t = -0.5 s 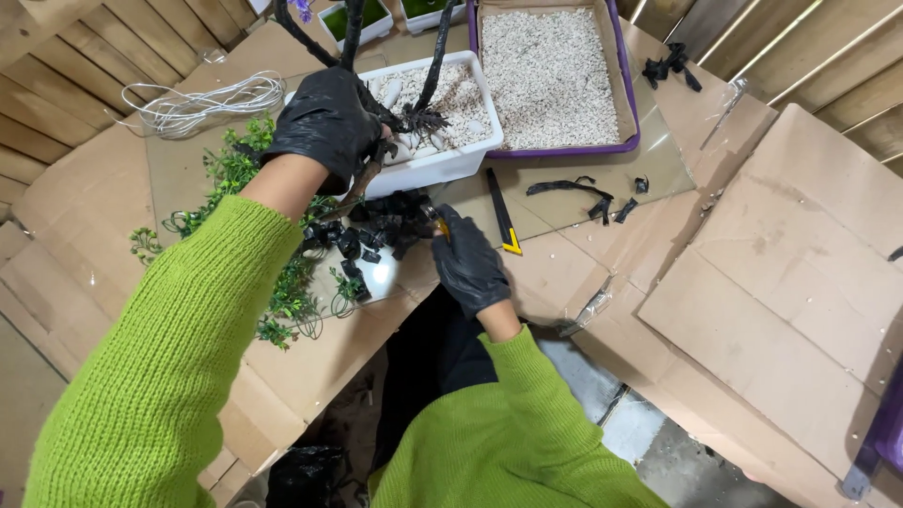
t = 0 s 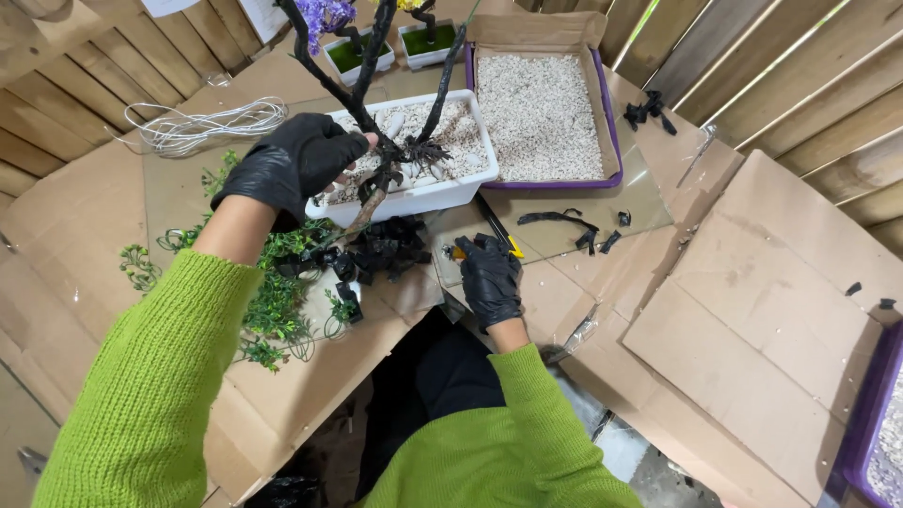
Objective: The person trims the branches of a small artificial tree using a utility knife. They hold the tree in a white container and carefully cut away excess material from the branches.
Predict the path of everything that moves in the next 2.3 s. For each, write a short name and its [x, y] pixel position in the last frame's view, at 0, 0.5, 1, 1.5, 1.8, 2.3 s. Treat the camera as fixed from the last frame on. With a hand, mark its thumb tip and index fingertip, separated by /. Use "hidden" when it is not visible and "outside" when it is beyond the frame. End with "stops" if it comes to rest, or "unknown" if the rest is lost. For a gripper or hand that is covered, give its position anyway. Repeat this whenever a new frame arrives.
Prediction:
black wrapping strip: hidden hidden [374, 176] [362, 188] [360, 192] [364, 200]
left hand: [360, 138]/[346, 152] [369, 150]/[363, 163] [362, 170]/[361, 166] [351, 181]/[350, 166] [343, 195]/[348, 179] [352, 208]/[359, 195]
right hand: [462, 262]/[459, 241] [448, 247]/[451, 222] [395, 165]/[380, 142] [386, 164]/[373, 144] [387, 174]/[374, 151] [379, 171]/[371, 144]

